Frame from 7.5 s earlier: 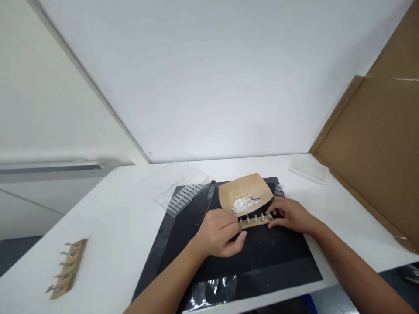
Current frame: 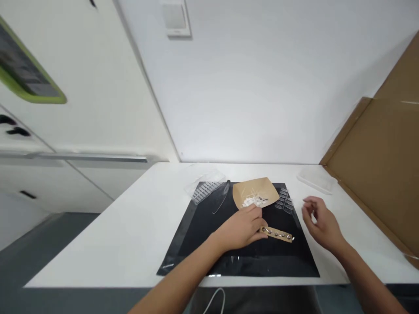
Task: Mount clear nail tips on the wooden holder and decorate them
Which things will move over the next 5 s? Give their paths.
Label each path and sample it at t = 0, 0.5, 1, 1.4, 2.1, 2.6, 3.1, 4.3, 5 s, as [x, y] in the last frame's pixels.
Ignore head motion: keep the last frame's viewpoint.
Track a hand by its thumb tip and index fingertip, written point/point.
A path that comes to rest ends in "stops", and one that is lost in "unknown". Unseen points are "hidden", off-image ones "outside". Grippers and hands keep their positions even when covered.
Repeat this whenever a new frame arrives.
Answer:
wooden nail holder with metal pegs: [276, 234] [278, 229] [274, 226] stops
strip of clear nail tips: [285, 201] [287, 203] [287, 202] [289, 192] [278, 211] [273, 215] [271, 216] [270, 229] [271, 219]
left hand: [269, 238]/[266, 228] [268, 232]/[268, 220] [266, 228]/[260, 218] [264, 223]/[258, 218] [265, 219]/[268, 204] [264, 215]/[271, 211] [264, 215]/[268, 212] [262, 218]/[274, 219] [256, 209]/[268, 203]
right hand: [302, 209]/[304, 201] [284, 194]/[284, 187] [284, 194]/[284, 188] [288, 189]/[288, 186] [275, 216]/[281, 198] [273, 211]/[273, 206] [273, 213]/[276, 211] [272, 214]/[268, 208] [265, 241]/[268, 196]

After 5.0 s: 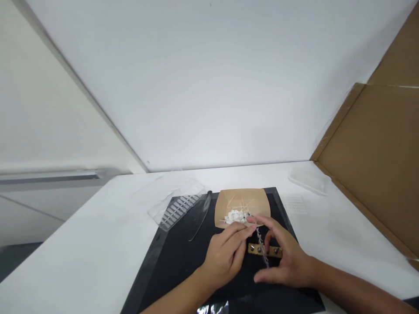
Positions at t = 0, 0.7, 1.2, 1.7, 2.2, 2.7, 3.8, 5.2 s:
strip of clear nail tips: [263, 247] [265, 227] [265, 224] [262, 223] [260, 225] [259, 223] [266, 235] [293, 192]
left hand: [243, 238]/[257, 230] [244, 235]/[256, 226] [251, 245]/[258, 240] [250, 239]/[258, 236] [246, 237]/[253, 234] [248, 236]/[250, 233] [249, 235]/[251, 232] [239, 245]/[249, 241]
right hand: [256, 287]/[257, 218] [270, 232]/[264, 233] [272, 226]/[268, 231] [271, 221]/[269, 223] [268, 227]/[267, 227] [268, 226]/[264, 224] [264, 241]/[262, 245] [295, 192]/[295, 184]

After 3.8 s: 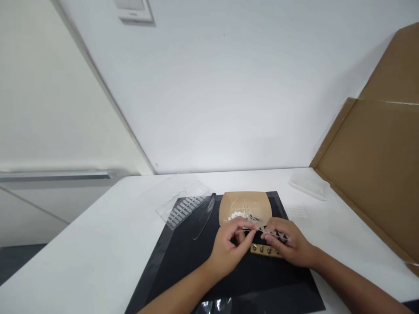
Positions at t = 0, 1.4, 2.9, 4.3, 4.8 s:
strip of clear nail tips: [268, 232] [294, 196] [277, 202] [279, 215] [263, 237]
left hand: [253, 232]/[255, 229] [244, 239]/[253, 236] [249, 239]/[255, 243] [250, 239]/[253, 240] [255, 241]/[252, 228]
right hand: [267, 238]/[265, 243] [295, 196]/[296, 188] [278, 209]/[278, 196] [274, 226]/[279, 207] [265, 249]/[268, 230]

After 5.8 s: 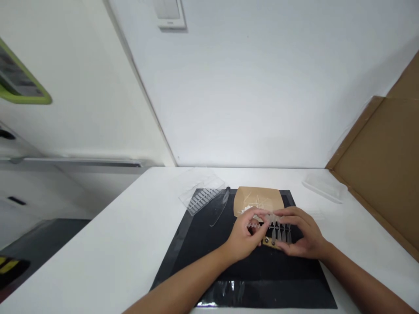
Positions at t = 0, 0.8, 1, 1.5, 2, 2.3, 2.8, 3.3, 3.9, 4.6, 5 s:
left hand: [270, 224]/[269, 215] [270, 227]/[270, 225] [271, 229]/[272, 226] [271, 226]/[272, 224] [269, 221]/[268, 221] [269, 220]/[268, 220] [271, 222]/[269, 223] [271, 226]/[270, 226] [271, 226]/[268, 224] [272, 225]/[269, 223] [272, 228]/[271, 221]
right hand: [278, 242]/[279, 223] [280, 244]/[278, 223] [280, 243]/[279, 225] [281, 237]/[280, 223] [278, 241]/[281, 216] [274, 244]/[278, 221] [275, 239]/[277, 220] [275, 238]/[277, 221] [274, 239]/[276, 216] [280, 228]/[277, 214] [281, 222]/[279, 215]

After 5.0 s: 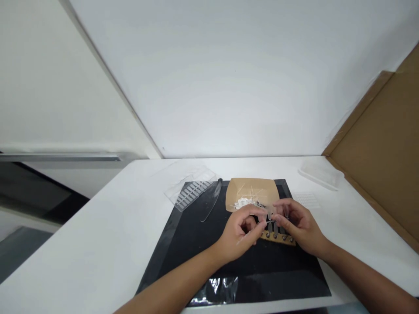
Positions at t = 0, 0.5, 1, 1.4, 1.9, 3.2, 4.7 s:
strip of clear nail tips: [272, 220] [271, 219] [273, 218] [276, 215] [277, 218] [278, 222] [273, 240]
left hand: [266, 223]/[266, 215] [265, 221]/[264, 215] [264, 221]/[265, 211] [265, 215]/[267, 214] [266, 216]/[264, 220] [268, 218]/[266, 221] [272, 229]/[272, 232]
right hand: [276, 217]/[274, 208] [277, 214]/[276, 205] [279, 212]/[278, 203] [283, 212]/[276, 201] [279, 215]/[270, 209] [269, 225]/[272, 210] [275, 226]/[273, 219]

